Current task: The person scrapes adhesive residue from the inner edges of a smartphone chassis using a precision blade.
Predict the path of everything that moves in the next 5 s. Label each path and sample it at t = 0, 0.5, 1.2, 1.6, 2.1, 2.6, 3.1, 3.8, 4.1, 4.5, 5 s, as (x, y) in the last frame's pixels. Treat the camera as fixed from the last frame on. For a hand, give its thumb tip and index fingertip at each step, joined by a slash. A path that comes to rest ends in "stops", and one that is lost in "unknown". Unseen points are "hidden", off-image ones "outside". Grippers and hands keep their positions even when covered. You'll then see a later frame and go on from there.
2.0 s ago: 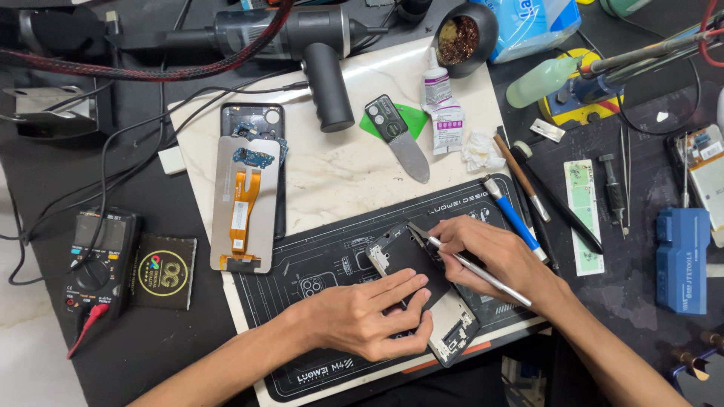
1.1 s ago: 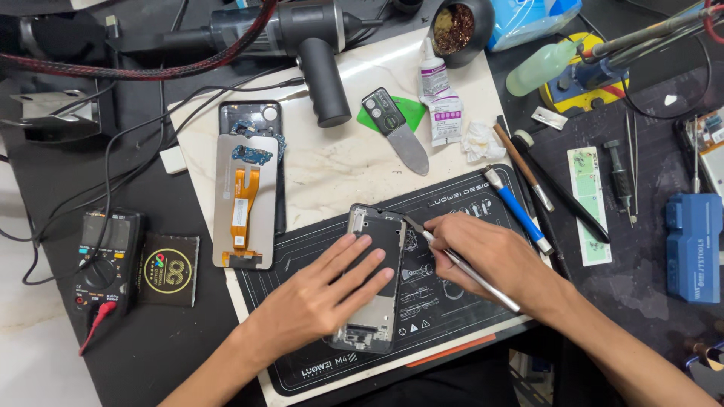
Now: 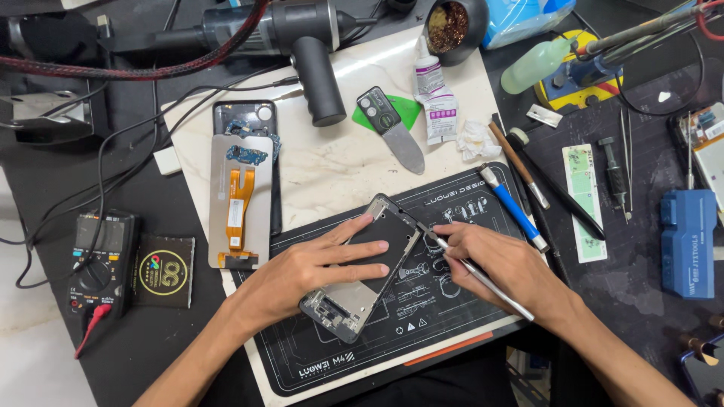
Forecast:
silver precision blade: (475, 271) (470, 272) (466, 266) (459, 269) (463, 263) (467, 259) (463, 262) (456, 259) (461, 259) (447, 260) (444, 259)
right hand: (450, 272)/(454, 257) (447, 269)/(454, 258) (445, 264)/(450, 253) (436, 260)/(448, 255) (438, 258)/(444, 247) (441, 255)/(446, 244) (436, 254)/(444, 245) (433, 254)/(438, 247) (434, 251)/(442, 245) (427, 254)/(430, 244) (421, 252)/(423, 242)

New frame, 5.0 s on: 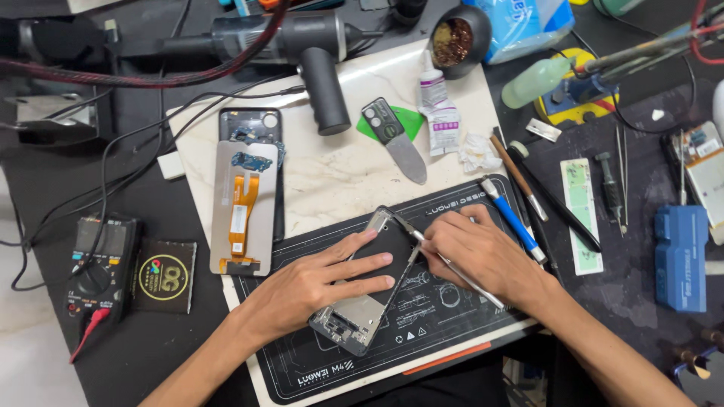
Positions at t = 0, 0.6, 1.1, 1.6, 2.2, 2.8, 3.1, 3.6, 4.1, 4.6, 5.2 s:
smartphone chassis: (365, 282) (370, 281) (366, 280) (364, 282) (383, 284) (395, 289) stops
silver precision blade: (450, 263) (450, 259) (447, 255) (439, 253) (474, 228) stops
wooden-handled brush: (518, 177) (518, 177) (518, 177) (518, 177) (518, 177) (568, 161) (589, 154) (574, 182) (482, 246) (498, 271) (505, 258)
black toothbrush: (555, 201) (555, 201) (555, 201) (555, 201) (555, 201) (555, 201) (555, 201) (560, 193) (474, 227) (475, 235) (484, 237)
left hand: (339, 287)/(391, 280) (344, 284)/(394, 278) (334, 283)/(391, 278) (333, 286)/(392, 282) (363, 297)/(406, 277) (382, 306)/(416, 284) (382, 306)/(417, 283) (383, 306)/(420, 283) (385, 304)/(418, 282) (382, 301)/(418, 281) (377, 299)/(419, 281)
right hand: (424, 256)/(427, 247) (424, 253)/(427, 243) (423, 253)/(426, 243) (419, 252)/(425, 243) (501, 227)/(480, 201) (494, 206)/(496, 185) (580, 180)/(582, 172) (560, 204)/(569, 186) (497, 248)/(474, 212) (496, 275)/(462, 228) (505, 269)/(475, 229)

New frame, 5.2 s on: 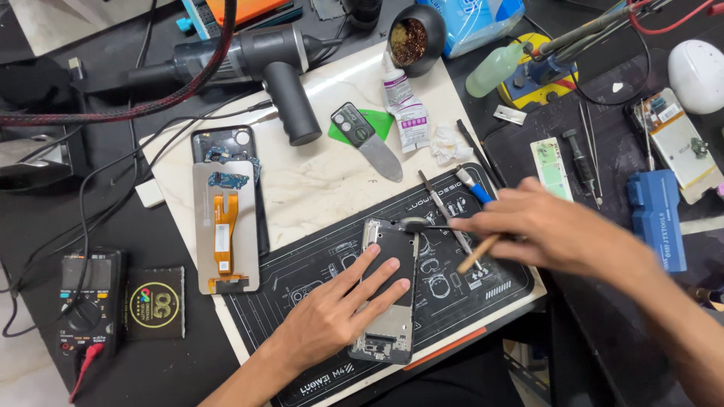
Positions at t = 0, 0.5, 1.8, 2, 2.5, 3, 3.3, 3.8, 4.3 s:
wooden-handled brush: (484, 248) (451, 252) (557, 194) (544, 176) (480, 199) (423, 208) (420, 207) (418, 208) (427, 215)
black toothbrush: (462, 230) (436, 230) (537, 176) stops
right hand: (485, 258)/(453, 222) (460, 256)/(427, 222) (537, 205)/(531, 175) (531, 184)/(535, 161) (448, 214)/(444, 206) (400, 223)/(407, 212) (397, 225)/(403, 213) (395, 226)/(404, 215) (402, 231)/(408, 220)

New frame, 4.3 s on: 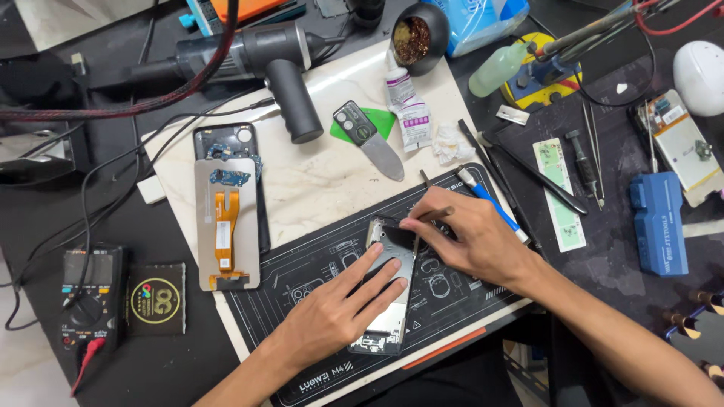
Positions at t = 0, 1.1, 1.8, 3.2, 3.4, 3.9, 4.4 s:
smartphone chassis: (384, 286) (379, 290) (381, 288) (390, 308) (391, 308) (388, 300) (387, 297)
wooden-handled brush: (428, 217) (412, 215) (427, 208) (417, 252) (429, 215) (489, 152) (491, 164)
left hand: (367, 305)/(399, 279) (363, 304)/(399, 280) (361, 303)/(400, 278) (383, 325)/(405, 303) (384, 326)/(406, 303) (374, 311)/(406, 290) (374, 312)/(406, 287)
right hand: (403, 233)/(408, 222) (388, 230)/(389, 223) (409, 232)/(412, 224) (418, 245)/(415, 233) (444, 226)/(437, 218) (495, 169)/(497, 133) (454, 244)/(445, 225)

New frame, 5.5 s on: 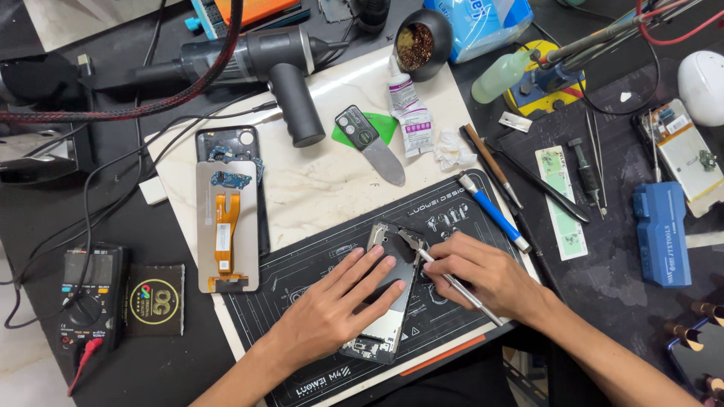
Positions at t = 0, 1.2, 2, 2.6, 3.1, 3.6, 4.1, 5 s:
silver precision blade: (452, 280) (471, 266) (467, 263) (451, 268) (455, 266) (456, 266) (455, 266) (439, 260)
right hand: (436, 278)/(433, 266) (440, 262)/(440, 250) (434, 261)/(435, 246) (426, 263)/(427, 250) (425, 262)/(425, 248) (425, 262)/(427, 249) (422, 262)/(425, 250) (413, 257)/(417, 246)

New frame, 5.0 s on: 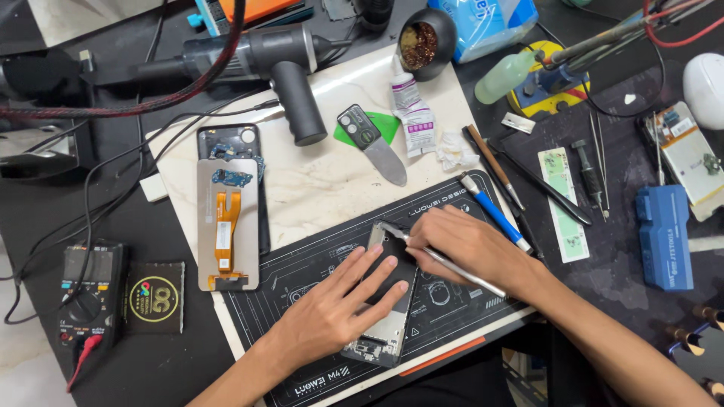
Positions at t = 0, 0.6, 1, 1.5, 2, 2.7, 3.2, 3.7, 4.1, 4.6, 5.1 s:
smartphone chassis: (382, 294) (385, 291) (389, 298) (382, 310) (424, 302) (382, 244) (381, 242) (380, 243) (381, 243) (375, 245) (374, 246)
silver precision blade: (445, 260) (445, 231) (459, 226) (483, 227) (477, 236) (504, 286) (501, 292) (498, 290) (495, 281) (450, 257) (399, 234)
left hand: (368, 309)/(401, 282) (384, 315)/(405, 286) (382, 317)/(403, 295) (379, 322)/(399, 308) (379, 292)/(401, 270) (364, 261)/(384, 233) (363, 262)/(381, 234) (362, 265)/(381, 236) (361, 262)/(380, 235) (357, 265)/(377, 238) (356, 265)/(372, 238)
right hand: (418, 256)/(422, 245) (396, 238)/(397, 223) (421, 210)/(428, 209) (431, 225)/(421, 228) (425, 238)/(416, 240) (471, 270)/(470, 257) (471, 281)/(473, 268) (472, 283)/(471, 271) (465, 277)/(464, 262) (421, 255)/(425, 245) (372, 232)/(375, 221)

